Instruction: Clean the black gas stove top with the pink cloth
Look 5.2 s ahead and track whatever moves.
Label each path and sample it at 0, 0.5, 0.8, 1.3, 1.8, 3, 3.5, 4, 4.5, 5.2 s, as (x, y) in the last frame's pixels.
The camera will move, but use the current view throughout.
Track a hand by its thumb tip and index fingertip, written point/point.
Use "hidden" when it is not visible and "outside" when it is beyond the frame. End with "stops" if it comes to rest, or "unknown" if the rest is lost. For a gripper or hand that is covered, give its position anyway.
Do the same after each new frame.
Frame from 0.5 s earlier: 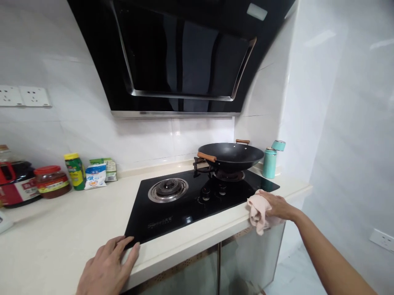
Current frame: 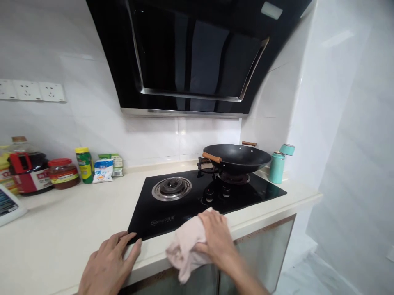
pink cloth: (190, 244) (174, 246) (230, 219) (238, 198) (188, 230) (142, 236) (192, 218) (154, 248) (204, 227) (254, 207)
left hand: (135, 245)/(135, 236) (133, 245)/(134, 237) (133, 244)/(134, 236) (133, 244)/(135, 236) (134, 244)/(134, 236) (128, 242)/(127, 225) (137, 244)/(134, 232) stops
right hand: (193, 244)/(198, 217) (176, 235)/(177, 221) (234, 213)/(229, 203) (239, 191)/(242, 192) (192, 227)/(194, 214) (119, 252)/(121, 233) (193, 214)/(193, 202) (149, 256)/(152, 236) (212, 226)/(211, 217) (260, 204)/(262, 200)

